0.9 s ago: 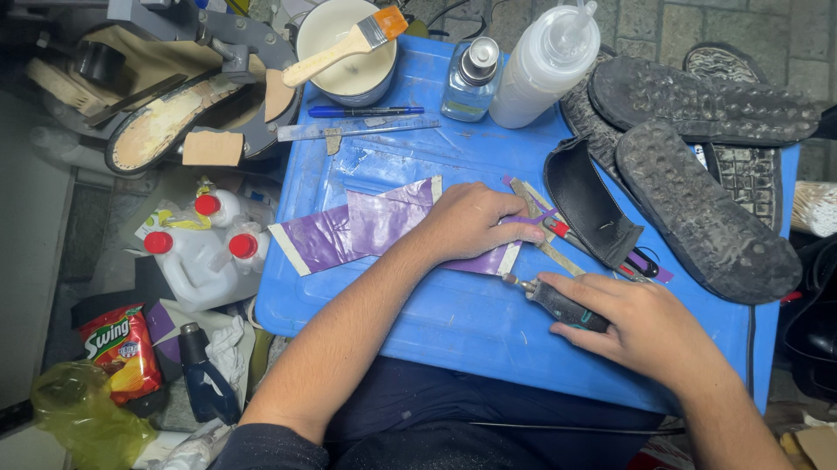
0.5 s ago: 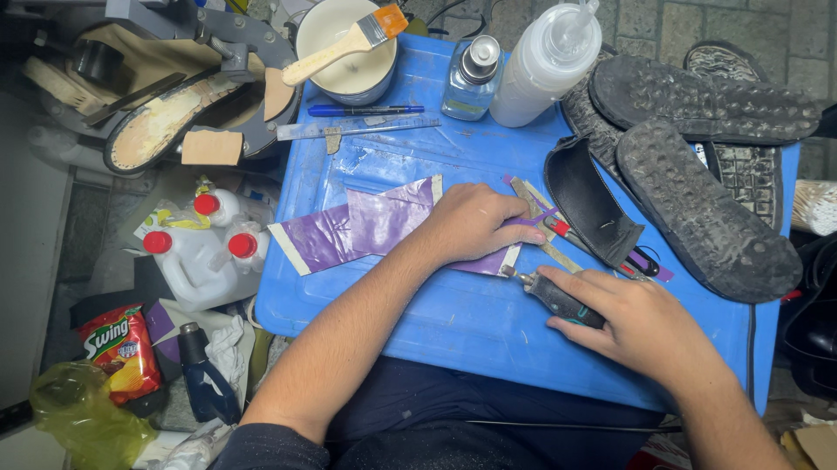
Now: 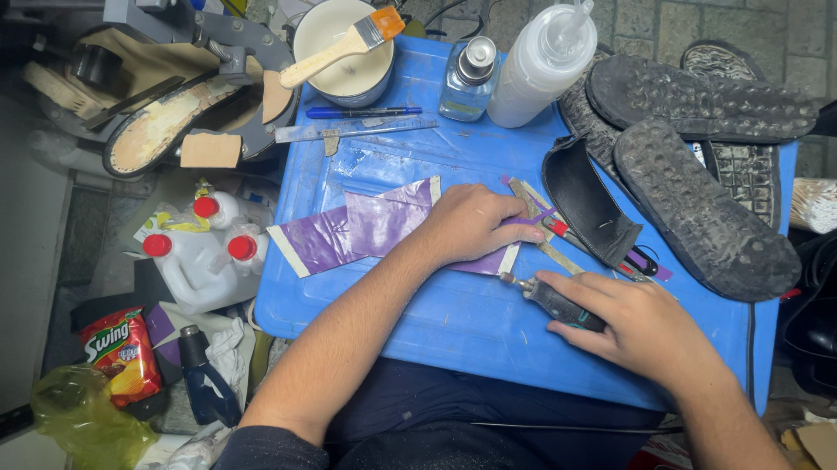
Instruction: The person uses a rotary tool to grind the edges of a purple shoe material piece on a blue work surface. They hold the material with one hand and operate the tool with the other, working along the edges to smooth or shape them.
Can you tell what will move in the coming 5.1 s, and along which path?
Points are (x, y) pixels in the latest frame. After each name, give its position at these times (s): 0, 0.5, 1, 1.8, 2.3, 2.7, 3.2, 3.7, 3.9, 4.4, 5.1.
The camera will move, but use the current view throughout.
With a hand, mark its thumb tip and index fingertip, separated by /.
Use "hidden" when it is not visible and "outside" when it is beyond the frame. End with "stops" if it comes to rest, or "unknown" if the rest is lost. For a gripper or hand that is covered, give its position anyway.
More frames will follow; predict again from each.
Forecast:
black rotary tool: (565, 305) (559, 306) (560, 308) (580, 292) stops
left hand: (540, 241)/(521, 227) (542, 243)/(520, 231) (540, 239)/(525, 228) (511, 226)/(536, 213) (514, 228)/(537, 209) (514, 227)/(534, 208) (510, 229)/(534, 209) (508, 231)/(532, 209) (508, 230)/(533, 210) stops
right hand: (552, 333)/(533, 273) (545, 334)/(533, 275) (546, 335)/(533, 277) (559, 318)/(559, 253) (554, 319)/(550, 256) (554, 319)/(551, 256) (557, 315)/(555, 250) (556, 319)/(552, 257) (557, 318)/(555, 253) (563, 313)/(561, 253) (559, 320)/(556, 257)

